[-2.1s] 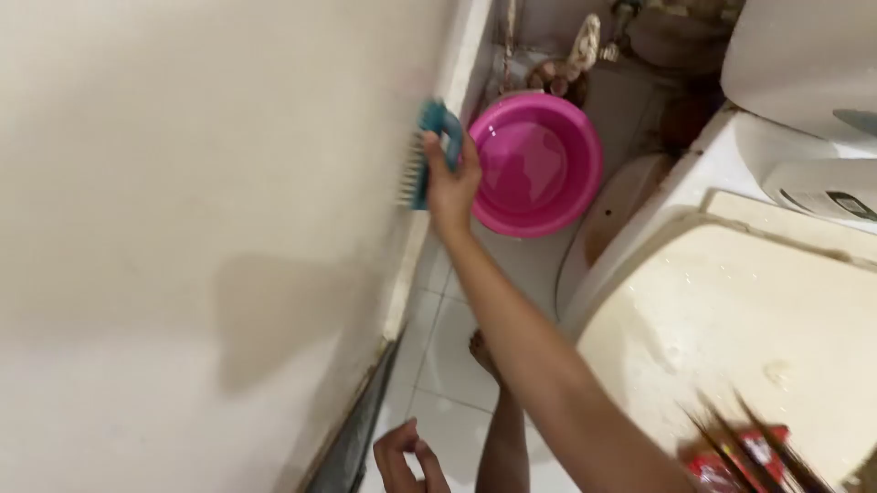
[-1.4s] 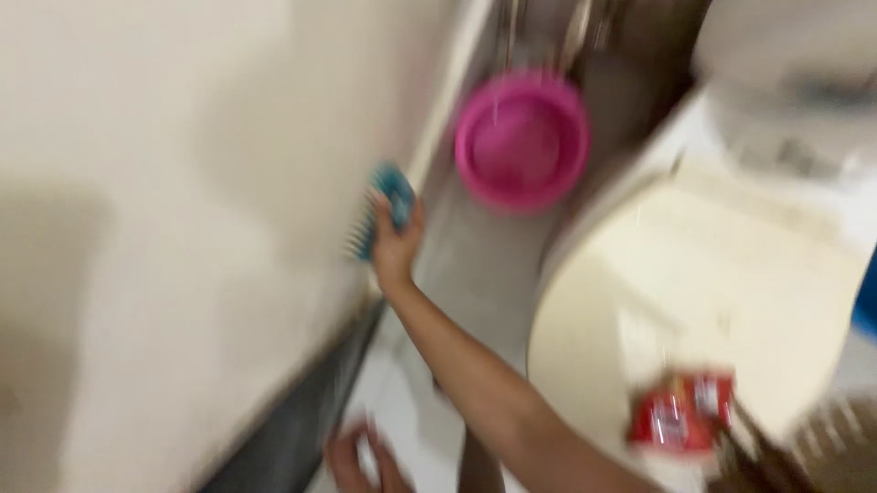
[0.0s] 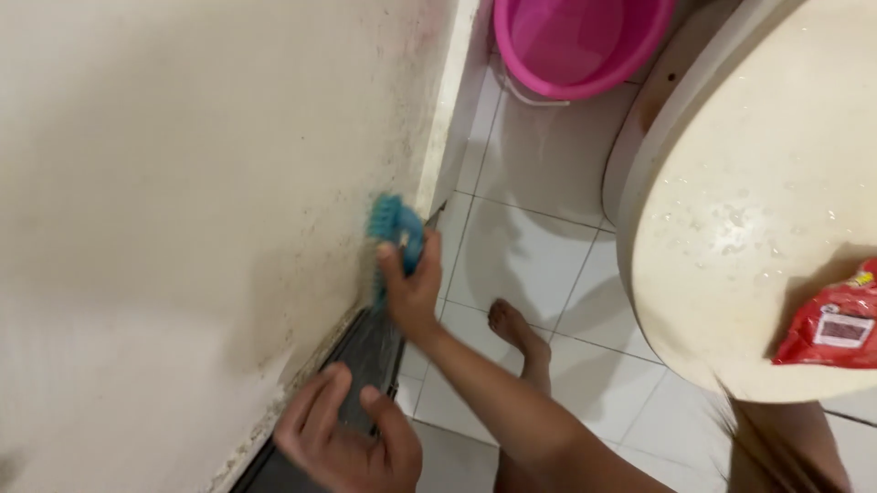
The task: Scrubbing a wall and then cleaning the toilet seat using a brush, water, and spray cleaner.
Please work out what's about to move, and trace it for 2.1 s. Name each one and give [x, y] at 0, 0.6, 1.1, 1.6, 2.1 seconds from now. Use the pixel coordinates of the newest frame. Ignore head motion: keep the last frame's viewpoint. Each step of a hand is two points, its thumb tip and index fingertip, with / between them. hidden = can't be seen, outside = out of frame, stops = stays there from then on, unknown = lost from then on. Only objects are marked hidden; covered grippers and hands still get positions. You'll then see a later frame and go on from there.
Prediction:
teal scrub brush: [395, 240] [420, 238] [422, 262] [369, 314] [317, 294]
left hand: [362, 396]/[343, 386] [437, 429]/[430, 407] [352, 401]/[338, 371] [360, 416]/[349, 415] [350, 440]/[334, 448]
right hand: [389, 250]/[403, 233] [408, 236]/[425, 238] [408, 258]/[424, 254] [366, 293]/[380, 276] [314, 330]/[338, 275]

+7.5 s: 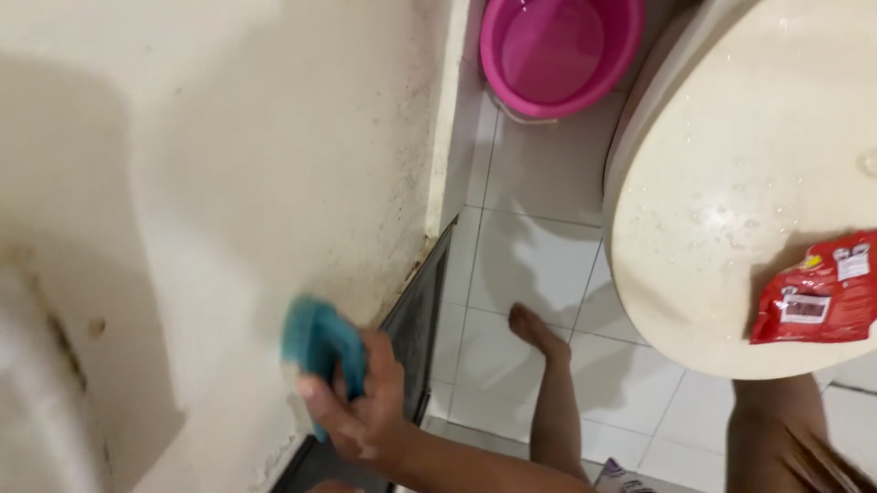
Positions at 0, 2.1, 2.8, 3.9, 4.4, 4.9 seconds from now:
teal scrub brush: [322, 353] [325, 262] outside outside outside outside
left hand: [385, 477]/[394, 491] outside outside/[666, 488] outside outside outside
right hand: [314, 381]/[335, 342] [306, 254]/[329, 250] outside outside outside outside

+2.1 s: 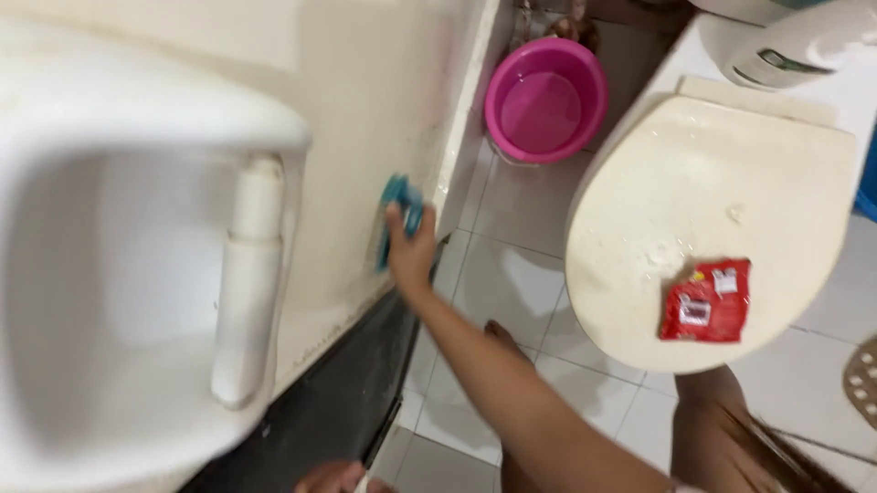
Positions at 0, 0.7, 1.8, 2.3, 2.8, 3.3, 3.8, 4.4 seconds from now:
teal scrub brush: [399, 216] [666, 365] outside outside outside outside outside hidden
left hand: [369, 470]/[352, 469] [635, 386]/[619, 364] outside outside outside outside outside [845, 346]/[829, 330]
right hand: [389, 207]/[401, 210] [695, 394]/[670, 342] outside outside outside outside outside outside

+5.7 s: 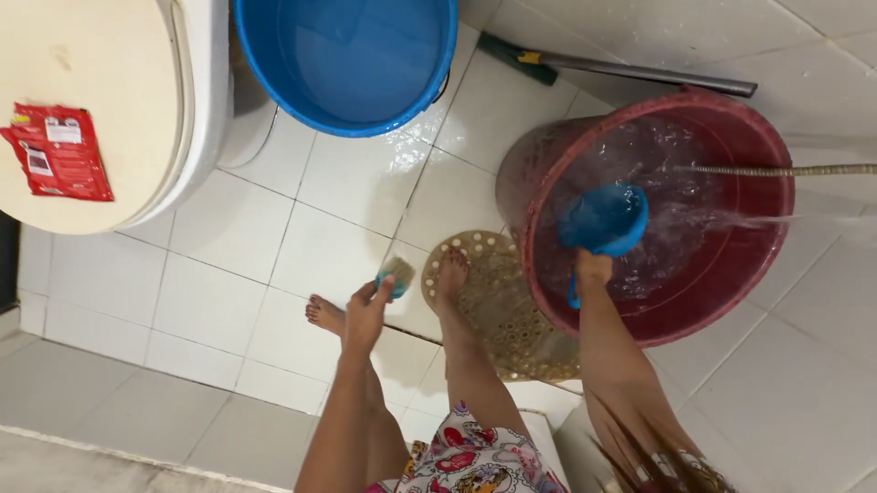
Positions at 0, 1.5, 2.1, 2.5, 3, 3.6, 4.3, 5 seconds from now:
teal scrub brush: [395, 278] outside outside outside outside stops
blue water dipper with handle: [604, 222] outside outside outside hidden hidden hidden hidden
left hand: [390, 278]/[390, 291] outside outside outside outside outside outside outside
right hand: [581, 250]/[594, 256] outside outside outside unknown

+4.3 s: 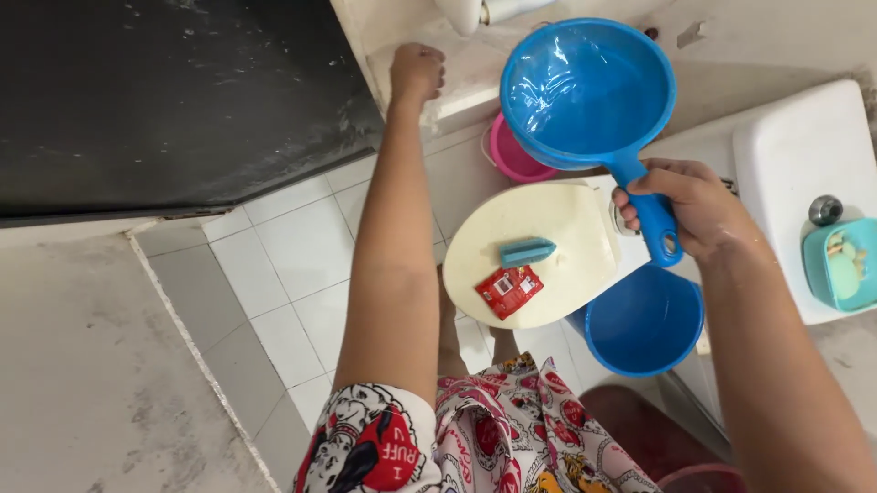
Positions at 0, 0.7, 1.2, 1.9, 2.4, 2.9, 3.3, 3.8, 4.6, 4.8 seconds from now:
blue water dipper with handle: [588, 96] [602, 69] [792, 56] [749, 350] outside [645, 490] [627, 473] outside [596, 372] [572, 272]
left hand: [435, 58]/[443, 60] [465, 59]/[465, 67] [617, 45]/[608, 48] [443, 139]/[437, 142] [362, 330]/[359, 317] [436, 406]/[434, 392] [496, 399]/[501, 393] outside [574, 356]/[582, 353] [539, 280]/[548, 271]
right hand: [636, 183]/[620, 177] [642, 153]/[628, 152] [789, 128]/[800, 121] [693, 408]/[685, 403] outside unknown

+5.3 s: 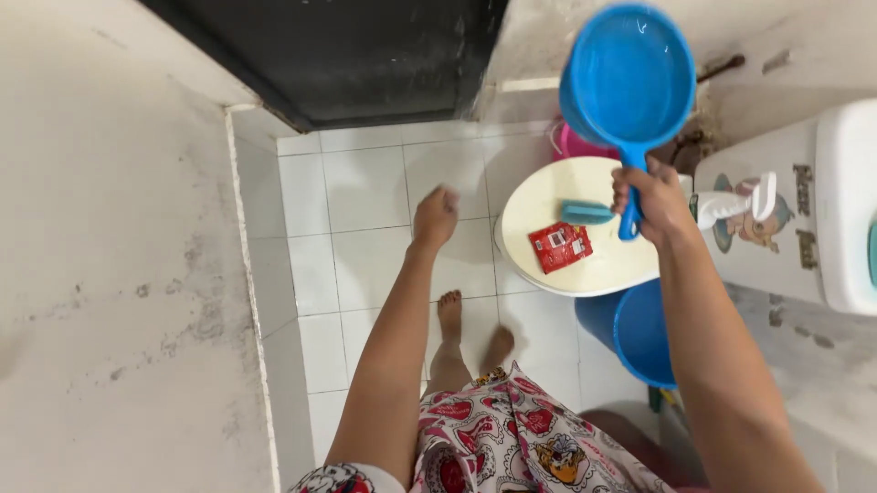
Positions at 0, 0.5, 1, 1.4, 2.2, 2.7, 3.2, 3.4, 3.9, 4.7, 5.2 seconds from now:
blue water dipper with handle: [628, 79] [536, 88] [455, 121] [264, 200] outside [151, 486] [300, 328] [495, 366] [600, 445] outside outside
left hand: [451, 201]/[455, 198] [391, 334]/[389, 324] [395, 489]/[391, 479] outside [203, 491]/[208, 486] [254, 424]/[257, 423] [183, 399]/[181, 391] [298, 468]/[302, 463] outside outside outside
right hand: [617, 170]/[620, 168] [557, 123]/[556, 128] [473, 143]/[482, 148] [309, 224]/[314, 221] outside outside/[227, 475] [379, 391]/[382, 373] [531, 425]/[538, 433] [624, 484]/[629, 492] outside outside

